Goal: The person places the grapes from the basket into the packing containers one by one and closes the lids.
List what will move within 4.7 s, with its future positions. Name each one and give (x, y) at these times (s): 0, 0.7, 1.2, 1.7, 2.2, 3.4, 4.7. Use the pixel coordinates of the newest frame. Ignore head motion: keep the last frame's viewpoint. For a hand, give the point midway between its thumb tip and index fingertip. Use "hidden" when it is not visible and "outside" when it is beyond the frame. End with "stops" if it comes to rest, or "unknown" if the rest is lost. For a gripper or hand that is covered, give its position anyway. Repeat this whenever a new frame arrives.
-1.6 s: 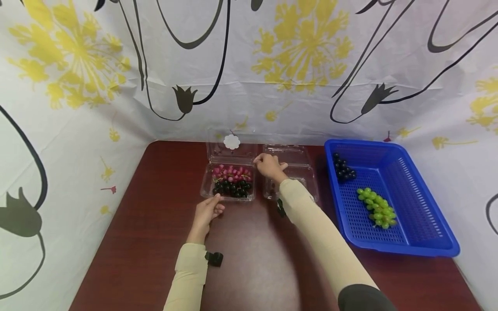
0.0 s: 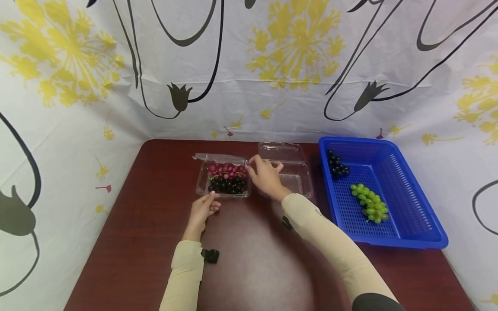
left hand: (221, 194) (221, 192) (216, 191) (216, 192) (217, 192) (217, 194) (202, 190)
right hand: (253, 165) (255, 181) (256, 188) (255, 188) (256, 190) (251, 193) (250, 194)

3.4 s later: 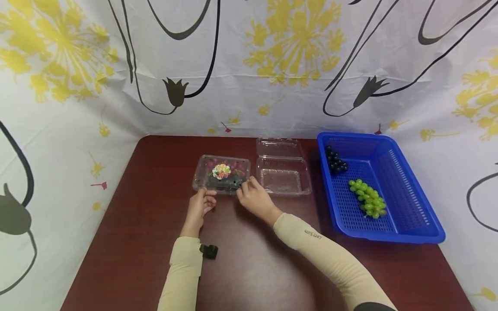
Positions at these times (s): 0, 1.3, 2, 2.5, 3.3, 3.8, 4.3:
left hand: (215, 191) (200, 187) (203, 187) (215, 191) (255, 201) (267, 196) (273, 192)
right hand: (249, 190) (249, 191) (251, 189) (255, 184) (304, 146) (338, 145) (344, 155)

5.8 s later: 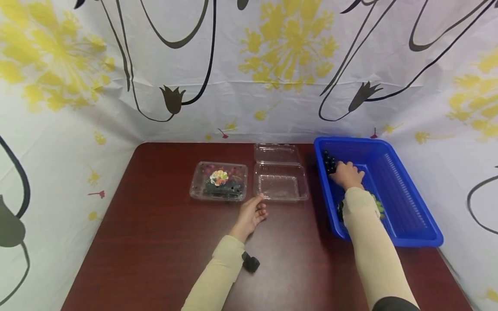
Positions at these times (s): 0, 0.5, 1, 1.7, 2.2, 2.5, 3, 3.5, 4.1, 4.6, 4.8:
bunch of black grapes: (330, 163) (330, 163) (330, 166) (330, 168) (334, 167) (338, 154) (317, 146) (293, 160) (277, 179) (272, 188) (274, 188)
right hand: (339, 169) (338, 174) (338, 174) (342, 173) (352, 170) (356, 161) (338, 151) (314, 162) (295, 180) (290, 187) (290, 187)

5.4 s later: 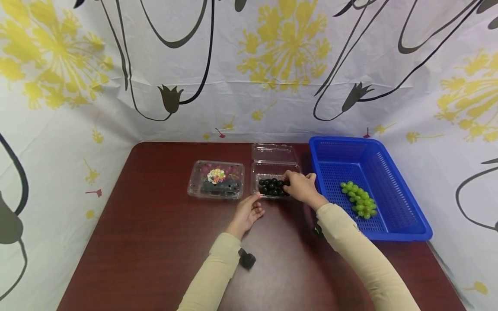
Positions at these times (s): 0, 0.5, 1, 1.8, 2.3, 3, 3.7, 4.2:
bunch of green grapes: (360, 200) (360, 200) (360, 200) (360, 200) (360, 200) (354, 190) (358, 194) (357, 195)
right hand: (288, 183) (289, 183) (308, 160) (364, 175) unknown

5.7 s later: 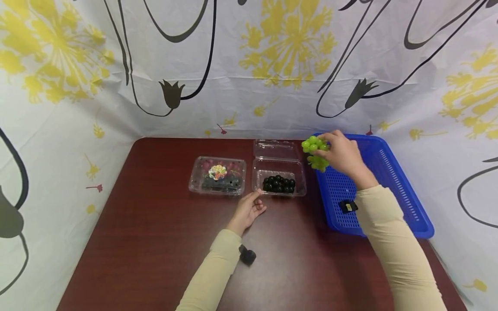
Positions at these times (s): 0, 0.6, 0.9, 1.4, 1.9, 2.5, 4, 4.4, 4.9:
bunch of green grapes: (316, 153) (287, 163) (280, 163) (273, 167) (272, 172) (278, 173) stops
right hand: (321, 145) (290, 162) (285, 163) (280, 165) (278, 168) (292, 172) (297, 159) (297, 162) (296, 164)

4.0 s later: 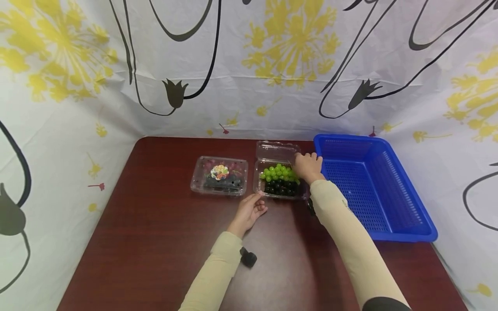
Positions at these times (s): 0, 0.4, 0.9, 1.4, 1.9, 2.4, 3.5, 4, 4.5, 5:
right hand: (299, 160) (299, 163) (298, 165) (302, 159) (306, 158) (301, 161) (305, 155) (308, 148) (306, 153) (304, 169)

